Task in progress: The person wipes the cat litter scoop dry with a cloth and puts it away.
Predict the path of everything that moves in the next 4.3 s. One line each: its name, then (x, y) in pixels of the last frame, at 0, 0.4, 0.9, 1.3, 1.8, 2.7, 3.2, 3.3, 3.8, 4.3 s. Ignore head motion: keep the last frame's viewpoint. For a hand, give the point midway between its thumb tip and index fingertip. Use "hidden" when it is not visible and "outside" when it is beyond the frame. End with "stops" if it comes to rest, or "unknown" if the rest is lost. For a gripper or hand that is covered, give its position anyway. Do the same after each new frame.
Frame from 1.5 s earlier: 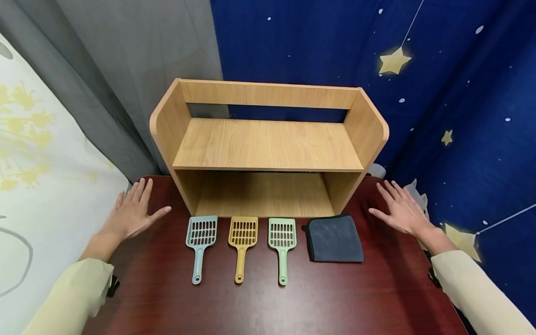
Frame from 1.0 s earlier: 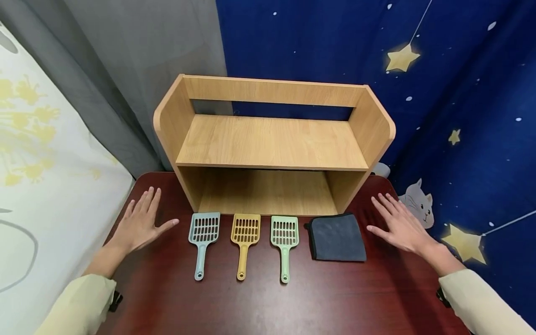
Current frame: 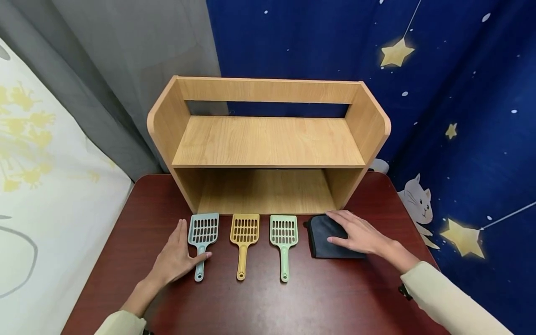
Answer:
light blue litter scoop: (203, 236) (203, 236) (203, 236) (203, 235) (204, 235) (205, 235) (206, 230) (208, 229) (229, 217) (251, 216)
dark gray folded cloth: (336, 237) (336, 237) (336, 237) (335, 236) (336, 237) (337, 240) (341, 235) (342, 235) (334, 229) (321, 221)
left hand: (192, 237) (191, 241) (191, 245) (192, 251) (192, 255) (187, 252) (184, 245) (187, 242) (207, 226) (229, 222)
right hand: (323, 227) (313, 224) (310, 226) (309, 227) (309, 228) (312, 223) (324, 214) (326, 213) (329, 207) (321, 202)

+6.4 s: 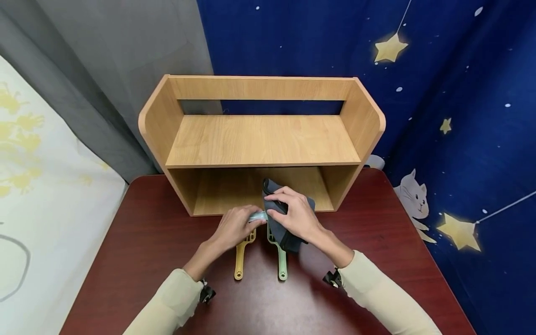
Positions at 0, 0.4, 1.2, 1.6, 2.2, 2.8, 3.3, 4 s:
light blue litter scoop: (262, 216) (269, 213) (272, 221) (277, 221) (278, 222) (281, 223) (279, 221) (270, 211)
dark gray folded cloth: (286, 218) (298, 221) (307, 205) (291, 199) (286, 201) (280, 199) (291, 200) (313, 210)
left hand: (258, 219) (253, 218) (248, 224) (253, 222) (254, 223) (259, 222) (256, 222) (246, 217)
right hand: (262, 206) (281, 208) (302, 196) (288, 194) (282, 197) (278, 197) (286, 196) (310, 189)

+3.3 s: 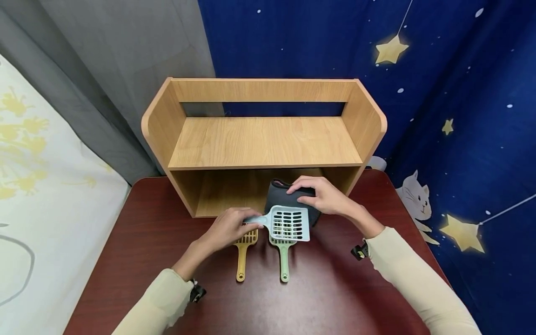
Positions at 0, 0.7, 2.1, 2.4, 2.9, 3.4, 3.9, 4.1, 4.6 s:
light blue litter scoop: (281, 222) (272, 213) (278, 206) (276, 207) (282, 203) (275, 208) (267, 207) stops
dark gray folded cloth: (292, 202) (315, 212) (306, 211) (313, 208) (280, 225) (308, 212) (315, 208) (315, 208) (307, 213)
left hand: (258, 223) (248, 219) (255, 213) (254, 214) (260, 212) (251, 215) (245, 215) (242, 214) (245, 212)
right hand: (287, 197) (312, 191) (308, 191) (316, 188) (295, 199) (311, 193) (320, 192) (320, 194) (304, 202)

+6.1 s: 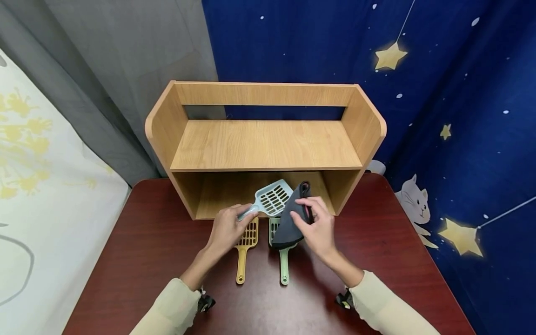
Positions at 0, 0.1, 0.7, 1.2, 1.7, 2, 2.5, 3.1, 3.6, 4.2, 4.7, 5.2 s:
light blue litter scoop: (268, 201) (267, 204) (260, 197) (253, 192) (227, 152) (218, 138) (219, 132) stops
dark gray folded cloth: (292, 219) (298, 217) (305, 221) (306, 225) (307, 227) (305, 227) (302, 229) (306, 224) stops
left hand: (249, 210) (246, 212) (237, 207) (230, 198) (206, 160) (201, 146) (206, 139) (213, 146) (203, 161) (217, 217) (232, 238) (234, 244)
right hand: (289, 208) (296, 204) (304, 207) (305, 210) (305, 212) (304, 213) (301, 214) (304, 209) (308, 208) (305, 211) stops

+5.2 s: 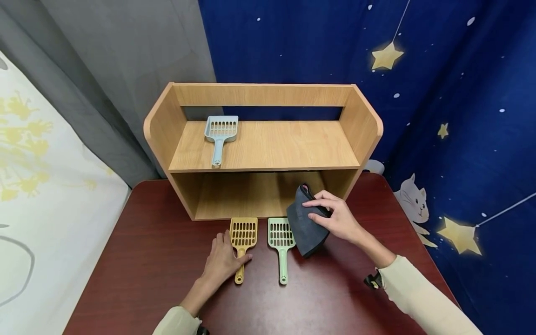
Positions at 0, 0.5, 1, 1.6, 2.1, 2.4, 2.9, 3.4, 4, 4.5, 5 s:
yellow litter scoop: (243, 240) (242, 238) (239, 235) (248, 222) (269, 222) (270, 221) (271, 220) (272, 219) (272, 219) (272, 219) (271, 225)
dark gray folded cloth: (307, 222) (307, 223) (306, 225) (306, 215) (300, 220) (293, 223) (293, 224) (298, 222) (294, 224) (312, 220) (315, 208)
left hand: (233, 245) (226, 251) (218, 246) (228, 229) (251, 225) (258, 224) (261, 223) (259, 222) (261, 223) (252, 225) (249, 227)
right hand: (302, 212) (302, 213) (302, 212) (301, 205) (283, 207) (272, 211) (274, 209) (279, 207) (277, 209) (301, 203) (310, 201)

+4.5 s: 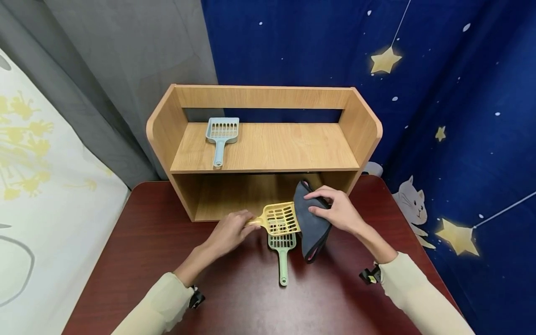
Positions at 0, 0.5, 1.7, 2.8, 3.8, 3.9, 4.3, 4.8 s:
yellow litter scoop: (273, 220) (272, 226) (274, 229) (271, 231) (270, 214) (271, 211) (271, 209) (272, 215)
dark gray folded cloth: (312, 221) (315, 209) (300, 207) (293, 209) (297, 225) (288, 230) (277, 235) (303, 214)
right hand: (301, 204) (311, 203) (297, 205) (292, 208) (295, 200) (292, 202) (286, 204) (304, 194)

